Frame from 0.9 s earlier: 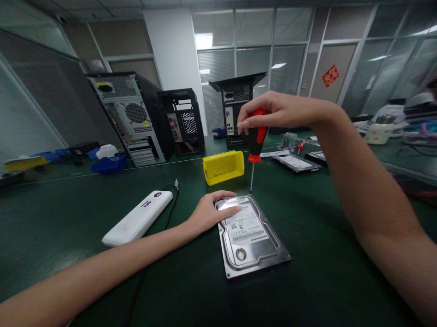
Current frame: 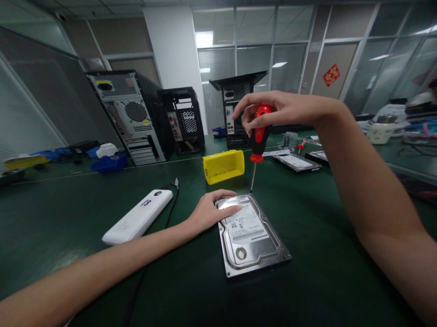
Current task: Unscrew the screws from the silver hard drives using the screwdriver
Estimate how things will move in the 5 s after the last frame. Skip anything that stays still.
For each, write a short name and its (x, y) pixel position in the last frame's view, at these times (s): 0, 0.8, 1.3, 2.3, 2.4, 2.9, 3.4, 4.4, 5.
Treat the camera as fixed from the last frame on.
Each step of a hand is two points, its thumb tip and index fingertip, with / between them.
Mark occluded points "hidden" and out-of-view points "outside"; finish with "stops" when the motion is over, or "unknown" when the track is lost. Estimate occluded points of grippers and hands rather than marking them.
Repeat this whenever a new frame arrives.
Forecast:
right hand: (250, 129)/(233, 121) (253, 131)/(236, 123) (244, 119)/(245, 122) (246, 119)/(243, 118) (245, 119)/(243, 120) (251, 126)/(237, 115) (244, 127)/(245, 129) (247, 117)/(246, 121) (237, 124)/(252, 125)

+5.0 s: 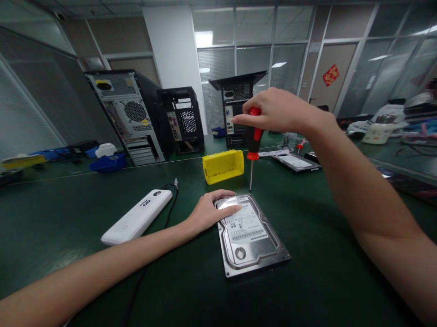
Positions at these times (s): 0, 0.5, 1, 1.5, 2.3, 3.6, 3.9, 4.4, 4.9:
right hand: (236, 124)/(251, 125) (237, 128)/(251, 126) (229, 127)/(240, 132) (237, 127)/(240, 128) (240, 121)/(252, 128) (242, 122)/(243, 127) (249, 123)/(240, 118) (238, 119)/(244, 129) (235, 125)/(244, 131)

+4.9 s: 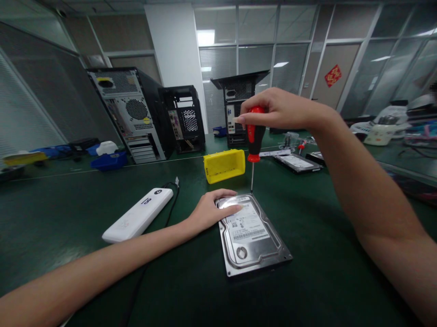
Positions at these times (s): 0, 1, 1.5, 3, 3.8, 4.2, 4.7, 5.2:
red and black screwdriver: (255, 147) (259, 144) (257, 144) (257, 143) (260, 142) (263, 134) (252, 136) (228, 153)
right hand: (238, 125)/(247, 131) (245, 119)/(260, 127) (242, 124)/(253, 128) (239, 116)/(244, 127) (256, 134)/(252, 133) (265, 120)/(259, 120) (253, 136)/(247, 131) (232, 160)/(224, 155)

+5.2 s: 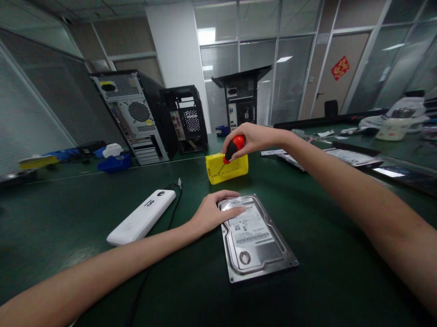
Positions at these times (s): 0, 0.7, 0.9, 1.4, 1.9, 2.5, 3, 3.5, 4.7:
red and black screwdriver: (229, 153) (226, 155) (225, 155) (241, 135) (251, 127) (229, 134) (230, 136) (230, 144) (226, 160)
left hand: (245, 209)/(241, 196) (245, 208)/(241, 197) (245, 208)/(241, 196) (245, 209)/(241, 196) (222, 184)/(228, 184) (219, 204)/(221, 199) (218, 208)/(218, 206) (220, 211)/(222, 206) (217, 232)/(223, 228)
right hand: (234, 161)/(225, 155) (231, 162)/(222, 156) (231, 162)/(223, 155) (244, 127)/(237, 118) (238, 98)/(235, 96) (223, 102)/(222, 103) (222, 106)/(219, 101) (219, 118)/(216, 111) (213, 137)/(207, 131)

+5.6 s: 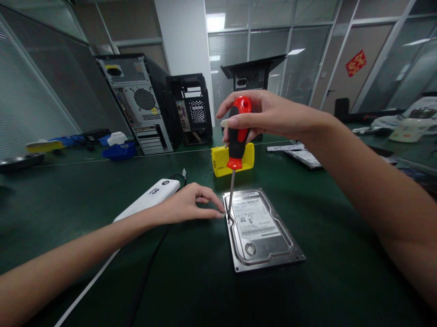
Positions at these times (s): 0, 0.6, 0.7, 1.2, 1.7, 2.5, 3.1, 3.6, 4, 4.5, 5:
left hand: (223, 216)/(227, 215) (221, 214)/(225, 214) (221, 215)/(225, 214) (220, 216)/(224, 216) (221, 216)/(223, 215) (220, 217)/(224, 215) (221, 216)/(224, 217) (223, 220)/(225, 216) (225, 222)/(228, 221) (227, 221)/(226, 222) (229, 221)/(222, 228)

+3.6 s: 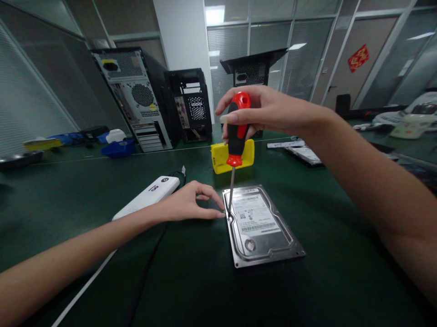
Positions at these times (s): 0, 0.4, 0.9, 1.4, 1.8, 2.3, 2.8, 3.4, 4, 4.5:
left hand: (223, 216)/(225, 212) (226, 218)/(228, 218) (227, 217)/(227, 219) (230, 218)/(222, 224) (229, 218)/(223, 225) (230, 220)/(222, 224) (230, 218)/(221, 224) (231, 220)/(217, 223) stops

